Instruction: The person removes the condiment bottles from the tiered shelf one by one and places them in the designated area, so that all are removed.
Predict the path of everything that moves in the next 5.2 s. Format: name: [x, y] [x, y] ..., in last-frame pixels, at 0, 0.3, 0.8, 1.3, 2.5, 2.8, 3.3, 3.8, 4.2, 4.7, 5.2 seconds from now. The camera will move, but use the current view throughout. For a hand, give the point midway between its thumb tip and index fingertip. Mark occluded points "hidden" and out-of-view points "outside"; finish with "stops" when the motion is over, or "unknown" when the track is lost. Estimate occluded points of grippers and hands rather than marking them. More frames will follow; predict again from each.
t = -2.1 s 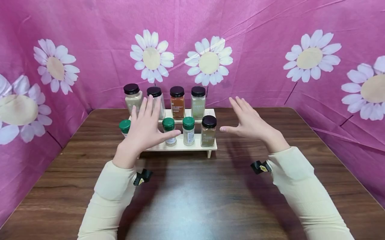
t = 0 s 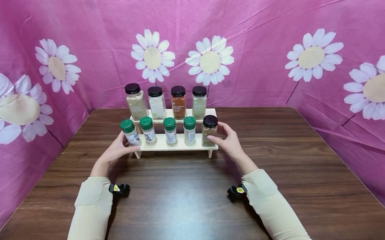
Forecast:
small black-lidded jar of brown spice: [209, 130] [210, 130] [210, 130] [210, 130] [218, 128] [230, 130] [242, 129] [239, 118] [231, 113] [226, 112] [224, 115]
right hand: [215, 131] [214, 131] [213, 131] [212, 131] [221, 128] [233, 130] [245, 128] [241, 117] [233, 112] [229, 110] [226, 115]

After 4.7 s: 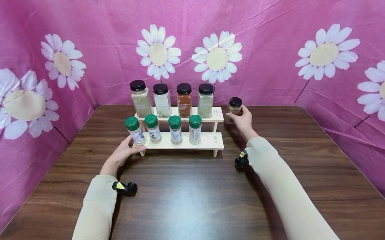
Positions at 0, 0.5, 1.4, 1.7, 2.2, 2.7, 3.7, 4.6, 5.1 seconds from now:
right hand: [235, 109] [232, 114] [234, 115] [236, 113] [239, 114] [239, 121] [224, 123] [220, 123] [206, 126]

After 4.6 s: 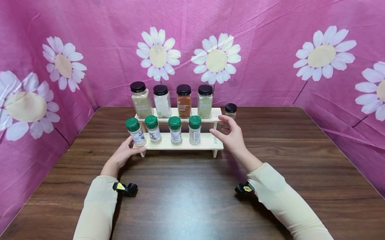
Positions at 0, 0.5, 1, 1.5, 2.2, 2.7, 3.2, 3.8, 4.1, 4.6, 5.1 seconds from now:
green-capped spice shaker: [195, 130] [195, 130] [195, 130] [195, 130] [201, 132] [218, 131] [237, 128] [250, 124] [251, 121] stops
right hand: [219, 123] [206, 126] [199, 128] [198, 127] [204, 128] [223, 128] [243, 125] [256, 120] [257, 117] stops

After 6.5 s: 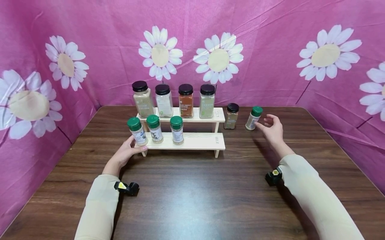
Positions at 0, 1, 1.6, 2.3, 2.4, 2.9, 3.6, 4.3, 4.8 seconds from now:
right hand: [267, 119] [253, 123] [240, 127] [221, 130] [218, 131] [204, 132] [189, 131] [178, 125] [179, 126]

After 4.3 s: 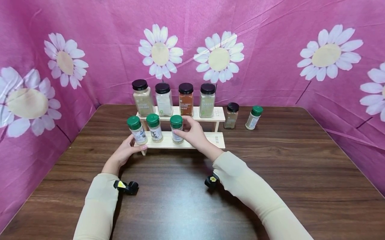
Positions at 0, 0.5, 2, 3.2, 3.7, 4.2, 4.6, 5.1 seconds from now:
green-capped spice shaker: [177, 129] [179, 129] [221, 133] [256, 132] [266, 127] [273, 121] stops
right hand: [178, 125] [179, 125] [227, 127] [262, 126] [272, 121] [281, 115] stops

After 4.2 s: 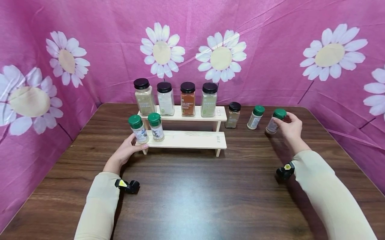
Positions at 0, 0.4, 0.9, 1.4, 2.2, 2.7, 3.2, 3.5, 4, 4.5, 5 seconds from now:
right hand: [283, 115] [286, 113] [286, 114] [287, 114] [288, 118] [283, 122] [270, 124] [261, 124] [245, 126] [226, 129] [208, 131]

